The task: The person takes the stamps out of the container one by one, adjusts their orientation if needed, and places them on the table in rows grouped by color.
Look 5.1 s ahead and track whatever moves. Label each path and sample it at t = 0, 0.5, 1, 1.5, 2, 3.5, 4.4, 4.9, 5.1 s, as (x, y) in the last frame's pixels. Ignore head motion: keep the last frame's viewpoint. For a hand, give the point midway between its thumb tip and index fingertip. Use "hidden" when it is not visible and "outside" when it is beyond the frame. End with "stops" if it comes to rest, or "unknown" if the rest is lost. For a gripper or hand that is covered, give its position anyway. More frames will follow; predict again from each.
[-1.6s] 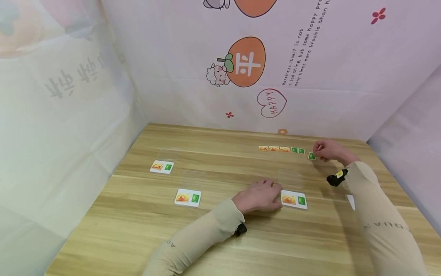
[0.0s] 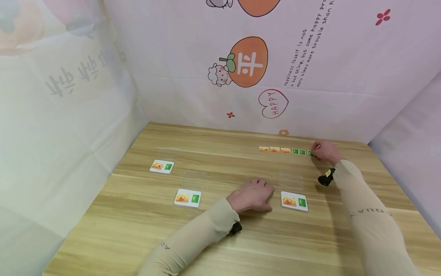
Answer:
left hand: (277, 200) (276, 201) (278, 200) (280, 195) (284, 193) (287, 196) (286, 200) stops
right hand: (317, 152) (316, 152) (317, 151) (315, 153) (307, 156) (298, 184) (295, 196) stops

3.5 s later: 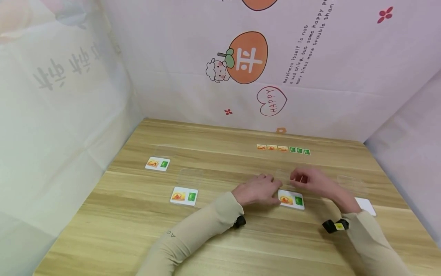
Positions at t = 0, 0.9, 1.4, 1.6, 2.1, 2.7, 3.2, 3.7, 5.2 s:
right hand: (295, 183) (293, 195) (294, 197) (293, 197) (293, 199) (294, 199) (294, 198) (296, 197) (297, 195)

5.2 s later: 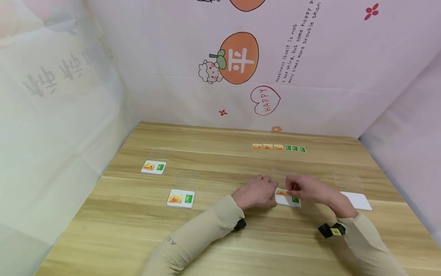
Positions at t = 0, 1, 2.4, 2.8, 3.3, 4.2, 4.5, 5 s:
orange stamp: (283, 193) (276, 184) (268, 165) (266, 161) (260, 157) (253, 151) (252, 151) (249, 149)
left hand: (278, 198) (264, 192) (247, 183) (240, 182) (232, 181) (229, 184) stops
right hand: (293, 192) (286, 183) (278, 164) (275, 159) (269, 155) (261, 149) (260, 148) (257, 148)

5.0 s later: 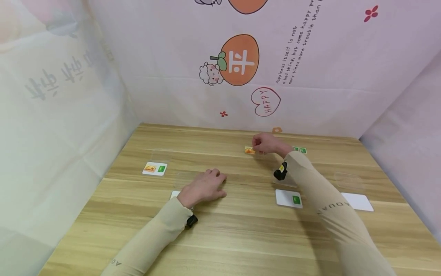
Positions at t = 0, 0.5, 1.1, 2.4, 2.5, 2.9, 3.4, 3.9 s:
left hand: (230, 187) (230, 187) (231, 187) (230, 187) (230, 187) (231, 187) (236, 187) (246, 184)
right hand: (258, 149) (256, 147) (256, 145) (257, 144) (258, 144) (261, 146) (266, 150) (270, 155)

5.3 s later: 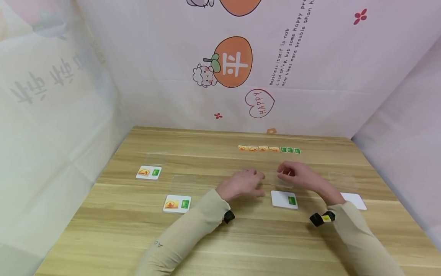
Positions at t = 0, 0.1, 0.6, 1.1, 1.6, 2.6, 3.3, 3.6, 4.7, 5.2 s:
green stamp: (292, 201) (292, 201) (292, 201) (292, 201) (292, 201) (292, 200) (292, 200) (292, 200) (294, 190) (298, 183)
left hand: (269, 187) (270, 187) (273, 191) (275, 198) stops
right hand: (283, 176) (284, 177) (289, 187) (292, 195) (295, 200) (296, 199) (295, 197) (295, 196) (300, 187) (303, 181)

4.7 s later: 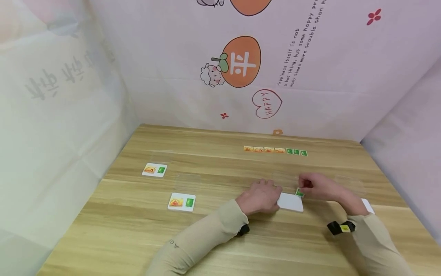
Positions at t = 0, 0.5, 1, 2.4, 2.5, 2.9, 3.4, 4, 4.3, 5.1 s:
green stamp: (300, 192) (304, 186) (307, 180) (311, 167) (311, 166) (311, 161) (313, 158) (313, 157) stops
right hand: (306, 190) (310, 183) (312, 177) (315, 164) (315, 162) (315, 158) (318, 155) (317, 154) stops

